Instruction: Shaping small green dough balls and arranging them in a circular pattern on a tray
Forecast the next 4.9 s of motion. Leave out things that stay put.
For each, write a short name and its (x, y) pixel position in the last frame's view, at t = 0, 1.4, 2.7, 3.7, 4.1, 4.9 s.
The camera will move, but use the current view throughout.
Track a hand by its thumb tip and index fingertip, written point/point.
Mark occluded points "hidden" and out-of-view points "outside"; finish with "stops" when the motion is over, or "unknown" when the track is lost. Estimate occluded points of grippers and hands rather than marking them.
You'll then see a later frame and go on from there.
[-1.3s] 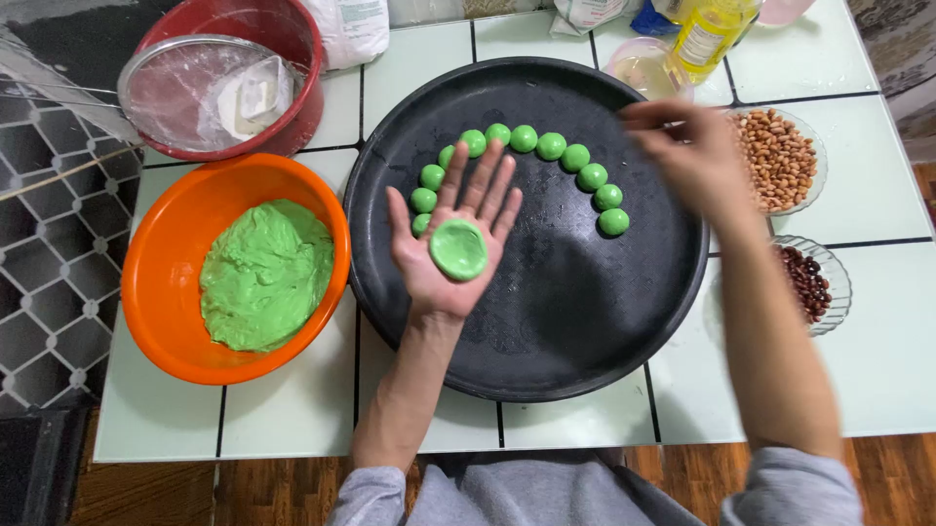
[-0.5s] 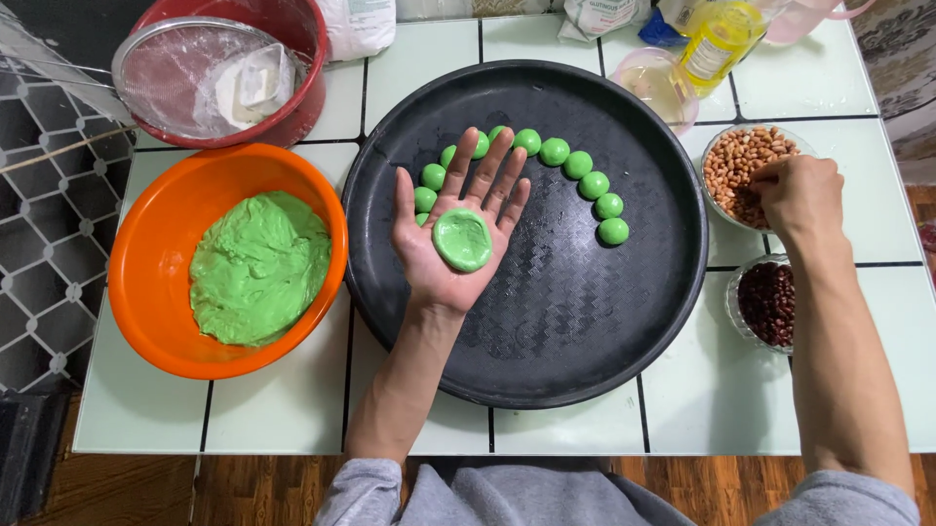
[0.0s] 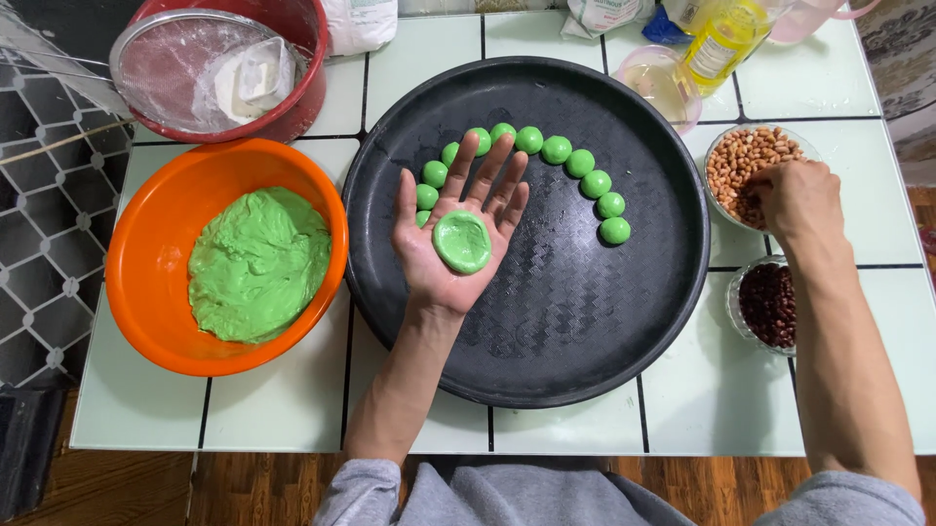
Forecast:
small piece of green dough: (462, 241) (488, 242) (476, 248) (460, 246) (461, 244) (467, 250)
left hand: (406, 171)/(474, 137) (440, 173)/(503, 141) (426, 177)/(491, 145) (402, 179)/(464, 140) (403, 182)/(470, 140) (416, 180)/(489, 148)
right hand: (761, 186)/(748, 180) (519, 241)/(497, 247) (494, 239)/(478, 236) (465, 290)/(462, 244) (478, 259)/(469, 252) (480, 246)/(459, 232)

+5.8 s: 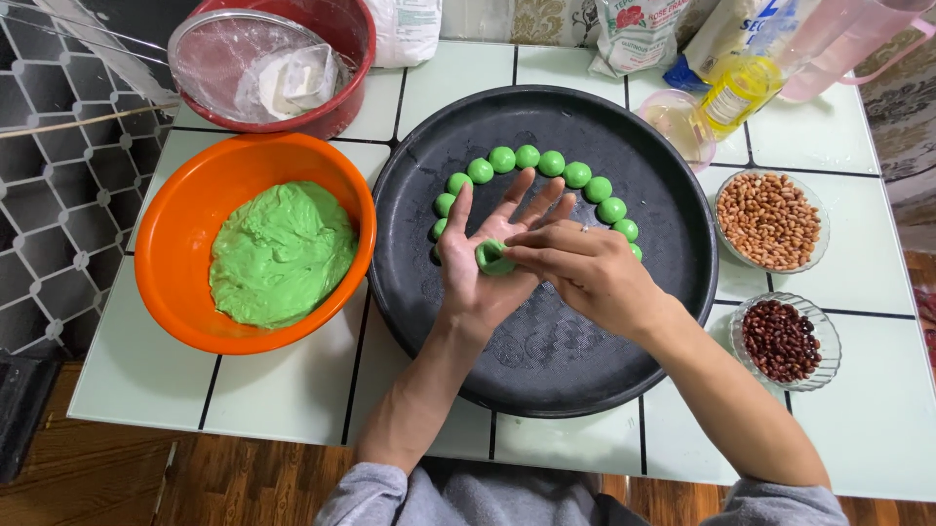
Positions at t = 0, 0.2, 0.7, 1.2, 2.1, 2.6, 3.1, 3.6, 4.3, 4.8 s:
left hand: (460, 180)/(530, 173) (456, 184)/(515, 176) (459, 192)/(532, 177) (440, 180)/(517, 172) (445, 173)/(520, 171) (441, 175)/(516, 172) (443, 178)/(525, 175) (415, 189)/(498, 168) (429, 192)/(507, 175) (444, 190)/(509, 177)
right hand: (526, 264)/(509, 256) (524, 263)/(513, 262) (502, 275)/(493, 232) (523, 252)/(507, 257) (524, 252)/(507, 245) (509, 266)/(487, 250) (516, 264)/(503, 260) (526, 261)/(500, 237) (526, 269)/(507, 252) (510, 276)/(499, 253)

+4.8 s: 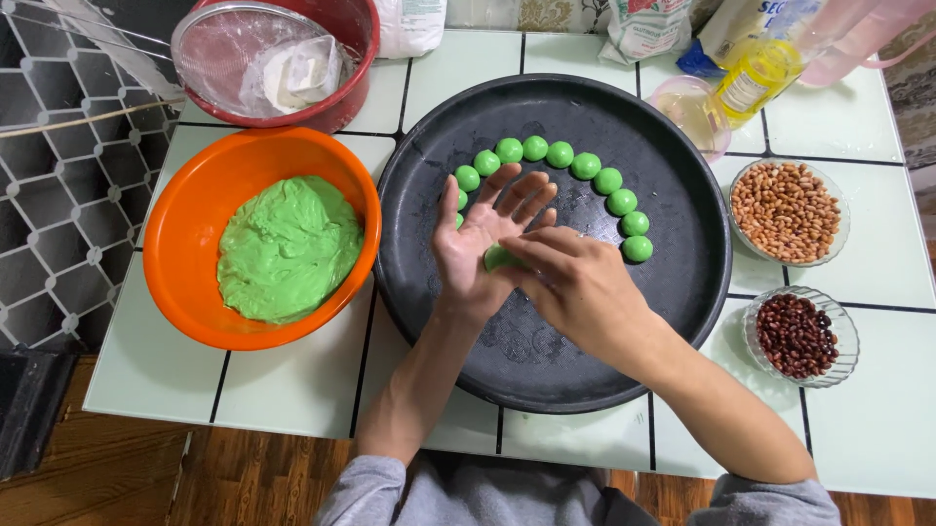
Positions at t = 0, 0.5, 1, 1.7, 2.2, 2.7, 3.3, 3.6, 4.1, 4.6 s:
small piece of green dough: (500, 259) (500, 268) (494, 274) (506, 263) (502, 264) (500, 268) (496, 277) (500, 275) (499, 265) (495, 261)
left hand: (446, 182)/(512, 168) (447, 177)/(527, 168) (429, 179)/(518, 165) (452, 174)/(524, 162) (451, 178)/(520, 164) (431, 184)/(514, 164) (427, 186)/(508, 164) (426, 188)/(505, 163) (435, 186)/(502, 166) (429, 182)/(500, 161)

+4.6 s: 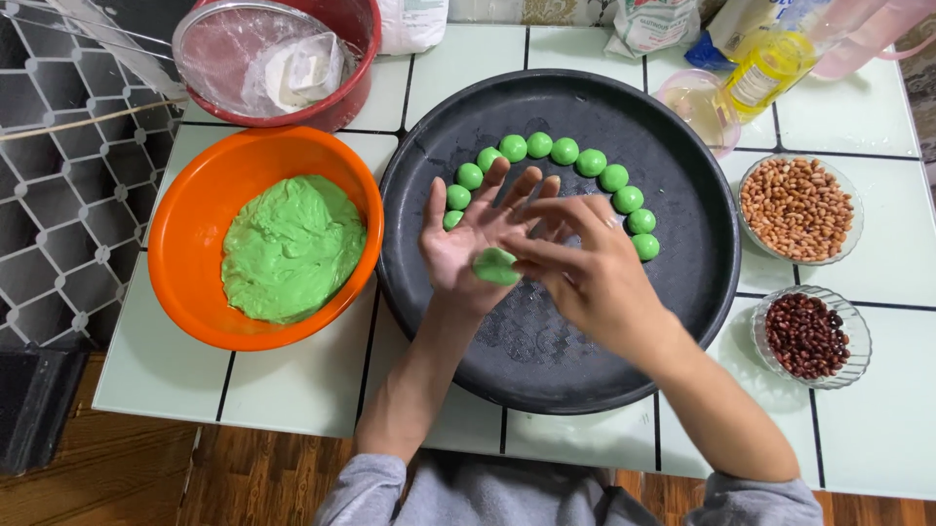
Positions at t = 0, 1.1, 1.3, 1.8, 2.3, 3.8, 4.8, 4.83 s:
small piece of green dough: (496, 266) (497, 264) (495, 267) (493, 272) (495, 275) (531, 278) (561, 286) (570, 286)
left hand: (430, 185)/(501, 164) (429, 179)/(499, 159) (428, 181)/(502, 157) (423, 188)/(490, 166) (420, 198)/(489, 165) (440, 257)/(508, 128) (517, 293)/(576, 190) (525, 301)/(582, 201)
right hand: (516, 256)/(501, 238) (513, 252)/(503, 223) (512, 252)/(499, 243) (508, 269)/(501, 245) (551, 211)/(530, 191) (508, 317)/(560, 193) (551, 267)/(666, 188) (573, 264)/(672, 168)

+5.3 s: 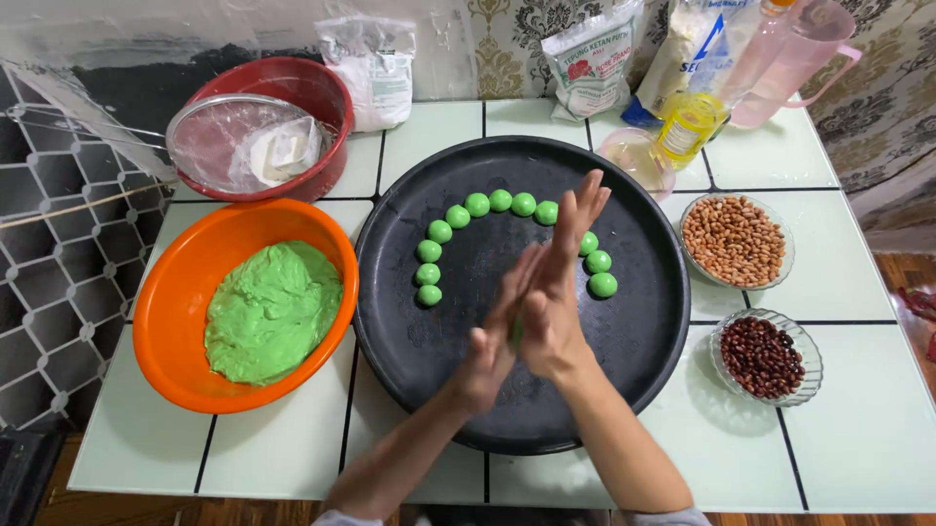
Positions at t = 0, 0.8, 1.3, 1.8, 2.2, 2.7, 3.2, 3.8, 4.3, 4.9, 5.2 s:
small piece of green dough: (516, 330) (519, 338) (513, 323) (507, 311) (503, 308) (497, 305) (482, 302) (484, 314) (492, 323) (506, 316) (491, 324)
left hand: (435, 325)/(497, 213) (464, 343)/(508, 230) (425, 341)/(492, 226) (435, 323)/(481, 211) (433, 326)/(491, 221) (422, 336)/(469, 218) (388, 337)/(447, 195) (424, 304)/(464, 182) (440, 302)/(487, 200) (452, 337)/(507, 224) (452, 303)/(493, 204)
right hand: (529, 311)/(566, 201) (526, 379)/(573, 267) (491, 334)/(538, 238) (512, 278)/(558, 190) (498, 296)/(521, 204) (505, 302)/(546, 192) (482, 308)/(517, 208) (486, 357)/(513, 256) (498, 350)/(533, 241) (527, 294)/(556, 189) (499, 352)/(521, 271)

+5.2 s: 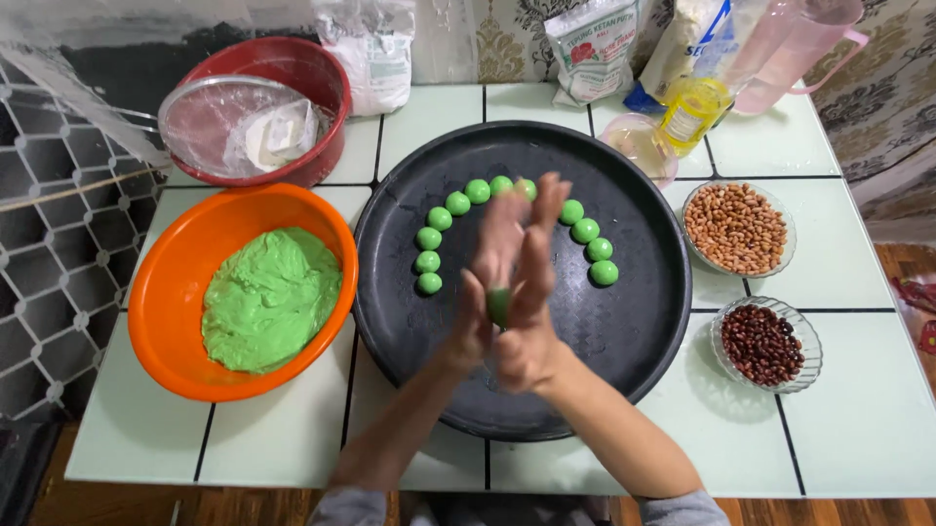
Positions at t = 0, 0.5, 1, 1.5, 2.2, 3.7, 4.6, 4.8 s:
small piece of green dough: (499, 305) (519, 308) (504, 297) (493, 304) (502, 308) (486, 296) (461, 293) hidden
left hand: (458, 284)/(500, 183) (445, 300)/(485, 190) (440, 341)/(486, 205) (408, 322)/(465, 183) (446, 291)/(516, 200) (398, 278)/(467, 191) (370, 251)/(439, 164) (455, 254)/(497, 243)
right hand: (506, 333)/(532, 250) (505, 289)/(572, 202) (530, 283)/(558, 172) (513, 304)/(541, 189) (522, 300)/(548, 187) (471, 324)/(485, 228) (432, 342)/(454, 247) (438, 342)/(452, 241)

